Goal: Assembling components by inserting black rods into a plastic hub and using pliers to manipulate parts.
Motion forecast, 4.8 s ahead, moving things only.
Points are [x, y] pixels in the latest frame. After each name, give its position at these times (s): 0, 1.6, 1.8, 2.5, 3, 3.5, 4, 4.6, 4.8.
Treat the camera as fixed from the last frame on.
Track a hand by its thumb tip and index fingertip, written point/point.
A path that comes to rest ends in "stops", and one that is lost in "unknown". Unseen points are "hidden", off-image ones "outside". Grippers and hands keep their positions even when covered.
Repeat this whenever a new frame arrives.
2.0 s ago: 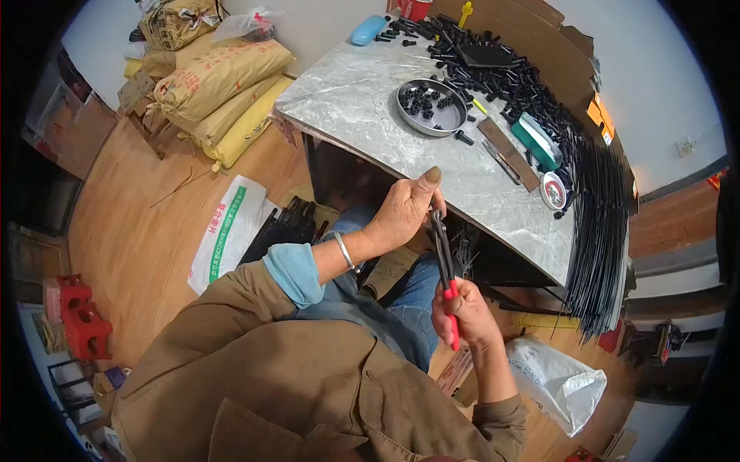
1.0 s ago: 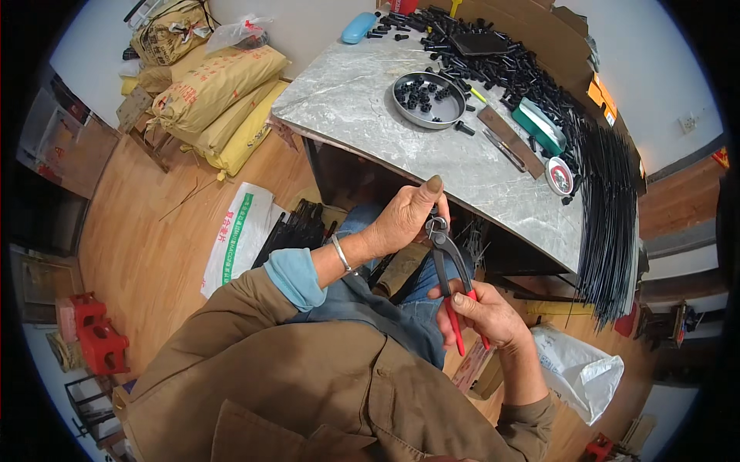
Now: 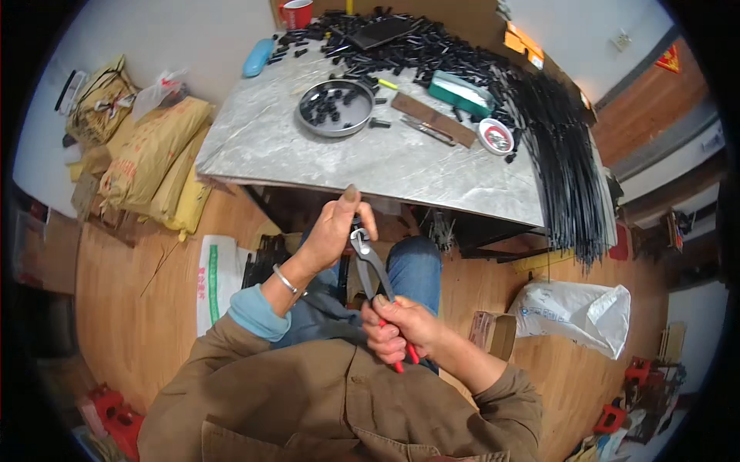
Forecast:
red-handled pincers: [377, 289] [393, 282] [395, 273] [491, 131] [497, 133] [510, 133] [418, 201] [409, 211] [407, 211]
black rod and hub assembly: [345, 268] [341, 273] [344, 267] [352, 240] [359, 238] [367, 240] [362, 279] [361, 286] [359, 287]
left hand: [352, 187]/[369, 237] [365, 186]/[379, 240] [360, 183]/[378, 232] [351, 164]/[377, 206] [351, 163]/[382, 205] [373, 188]/[402, 203] [363, 215]/[387, 206] stops
right hand: [377, 295]/[378, 323] [392, 284]/[391, 312] [390, 280]/[395, 297] [499, 141]/[506, 139] [503, 146]/[508, 146] [496, 138]/[498, 147] [396, 199]/[393, 222] [383, 217]/[375, 220] [383, 216]/[375, 220]

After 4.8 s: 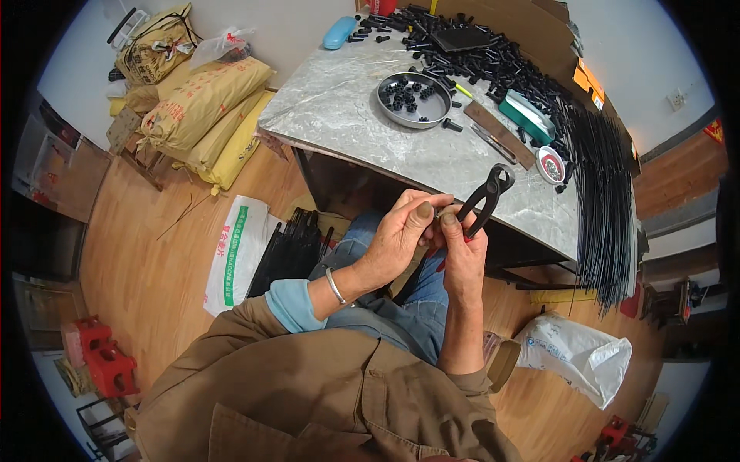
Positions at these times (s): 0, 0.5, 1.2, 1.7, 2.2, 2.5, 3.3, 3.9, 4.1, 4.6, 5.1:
red-handled pincers: [474, 213] [475, 217] [453, 259] [453, 285] [465, 282] [468, 284] [509, 186] [517, 190] stops
black rod and hub assembly: [412, 275] [405, 277] [372, 274] [375, 275] [380, 281] [410, 278] hidden hidden hidden hidden hidden
left hand: [432, 205]/[451, 202] [435, 208]/[452, 203] [404, 167]/[430, 212] [425, 181]/[436, 235] [428, 183]/[434, 232] [442, 198]/[444, 235] [272, 204]/[267, 205] [482, 198]/[493, 183] [482, 195]/[493, 175] [481, 187]/[494, 169] [480, 184]/[488, 163]
right hand: [449, 213]/[438, 215] [449, 214]/[441, 214] [439, 269]/[429, 243] [444, 296]/[429, 298] [452, 288]/[444, 285] [447, 294]/[445, 292] [504, 190]/[520, 183] [558, 301]/[556, 295] [569, 296]/[567, 285] [576, 297]/[576, 287] [581, 286]/[582, 278]

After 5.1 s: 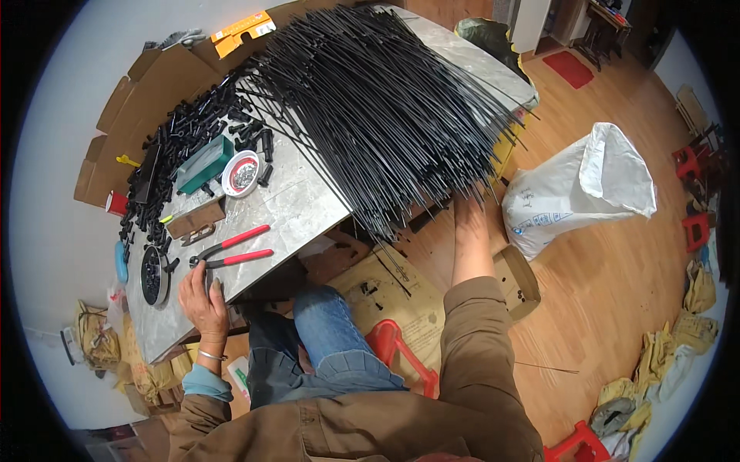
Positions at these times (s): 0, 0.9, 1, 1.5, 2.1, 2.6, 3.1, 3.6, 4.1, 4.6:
small clear plastic bag of metal pins: hidden hidden hidden hidden [581, 223] [320, 329] [301, 358] [282, 350] [294, 358] [290, 360]
white plastic tie strip: hidden hidden hidden hidden hidden hidden hidden hidden [315, 373] [280, 308]
dark table drawer: [445, 206] [481, 191] stops
left hand: [214, 282]/[201, 263] [213, 284]/[199, 265] [213, 286]/[199, 267] [216, 282]/[201, 264] [213, 282]/[202, 264] [318, 344]/[326, 330] [301, 359]/[311, 353] [281, 352]/[286, 344] [284, 361]/[293, 354] [279, 356]/[292, 355]
right hand: [474, 153]/[468, 144] [527, 193]/[524, 194] [521, 163]/[525, 156] [497, 153]/[503, 151] [624, 221]/[621, 214] [355, 326]/[361, 311] [306, 349]/[303, 336] [303, 356]/[287, 339] [296, 334]/[300, 327] [293, 350]/[292, 341]

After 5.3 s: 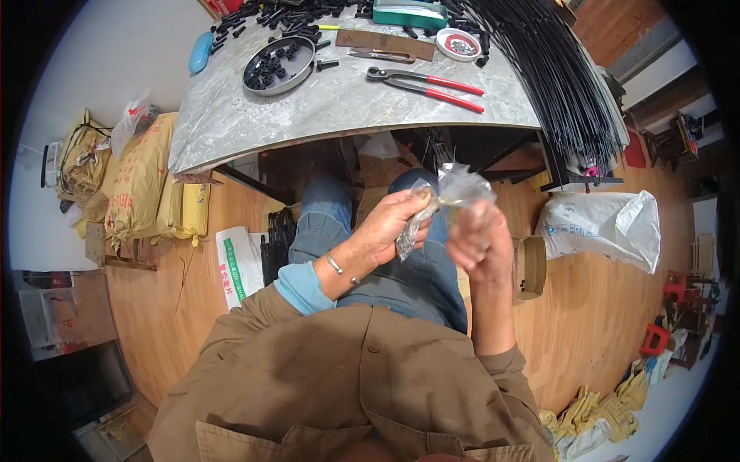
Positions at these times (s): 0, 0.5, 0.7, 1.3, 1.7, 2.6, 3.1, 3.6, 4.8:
small clear plastic bag of metal pins: [437, 203] [422, 194] [425, 197] [415, 186] [419, 190] [436, 204] [428, 201] [433, 211] [453, 50]
white plastic tie strip: [453, 191] [455, 214] [475, 190] [427, 198] [426, 193] [459, 196] [446, 199] [499, 182] [565, 74]
left hand: [423, 195]/[428, 203] [413, 195]/[420, 196] [421, 195]/[422, 190] [409, 191]/[415, 199] [410, 193]/[418, 201] [428, 200]/[435, 216] [415, 201]/[426, 214] [424, 211]/[431, 225] [448, 50]/[450, 52]
right hand: [489, 217]/[472, 218] [438, 197]/[439, 194] [436, 199]/[438, 201] [442, 195]/[440, 195] [432, 195]/[436, 188] [465, 185]/[464, 185] [451, 188]/[444, 178] [482, 159]/[475, 156] [456, 98]/[461, 65]

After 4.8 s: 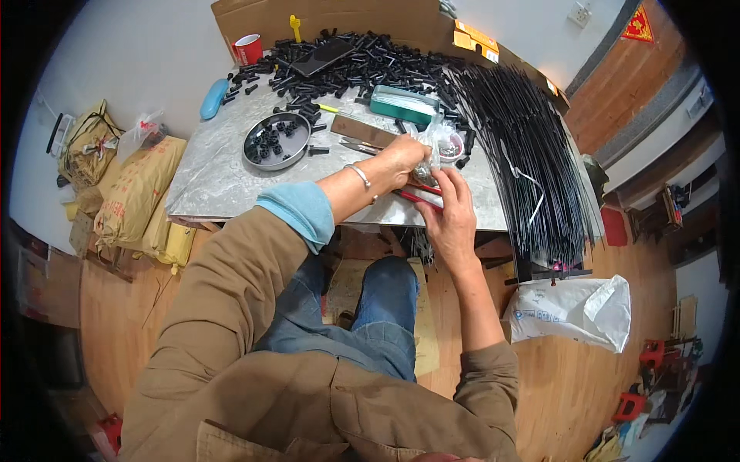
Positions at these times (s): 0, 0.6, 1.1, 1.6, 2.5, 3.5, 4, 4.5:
small clear plastic bag of metal pins: [436, 152] [447, 144] [454, 131] [457, 125] [459, 107] [471, 104] [466, 100] [466, 100]
left hand: [432, 150]/[435, 150] [440, 121]/[440, 134] [449, 114]/[446, 124] [454, 103]/[448, 119] [438, 78]/[436, 99] [453, 104]/[447, 98] [449, 94]/[447, 99] [443, 88]/[444, 96]
right hand: [428, 202]/[437, 172] [471, 152]/[468, 145] [483, 133]/[481, 129] [491, 122]/[488, 119] [491, 92]/[490, 94] [500, 85]/[496, 89] [501, 88]/[502, 83] [510, 87]/[508, 86]

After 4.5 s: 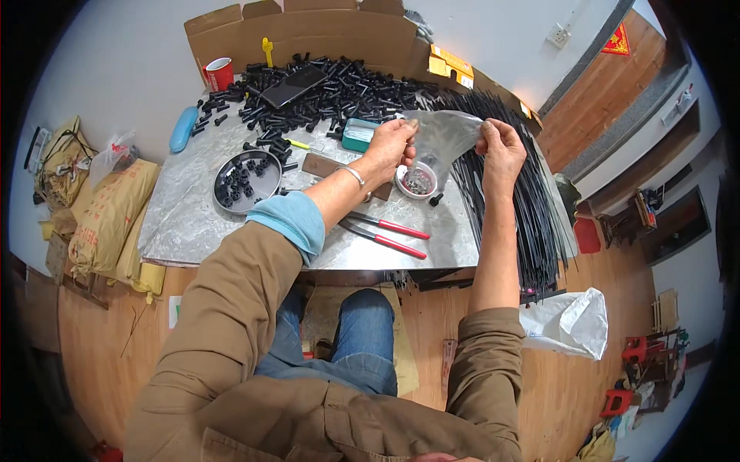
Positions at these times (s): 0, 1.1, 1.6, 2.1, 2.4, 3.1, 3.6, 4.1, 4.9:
small clear plastic bag of metal pins: [441, 136] [437, 137] [452, 153] [449, 220] [522, 253] hidden hidden hidden hidden
white plastic tie strip: [506, 234] [506, 234] [506, 234] [506, 234] [506, 234] [506, 234] [506, 234] [527, 242] [563, 282]
left hand: [417, 123]/[418, 132] [438, 132]/[434, 138] [453, 144]/[446, 150] [445, 170]/[440, 181] [434, 217]/[431, 224] [357, 244]/[356, 243] stops
right hand: [487, 123]/[485, 121] [511, 238]/[519, 243] [478, 207]/[498, 185] [458, 238]/[452, 235] [524, 270]/[529, 263] [513, 287]/[517, 278] [562, 280]/[563, 276] [544, 240]/[543, 245] [554, 282]/[552, 286]

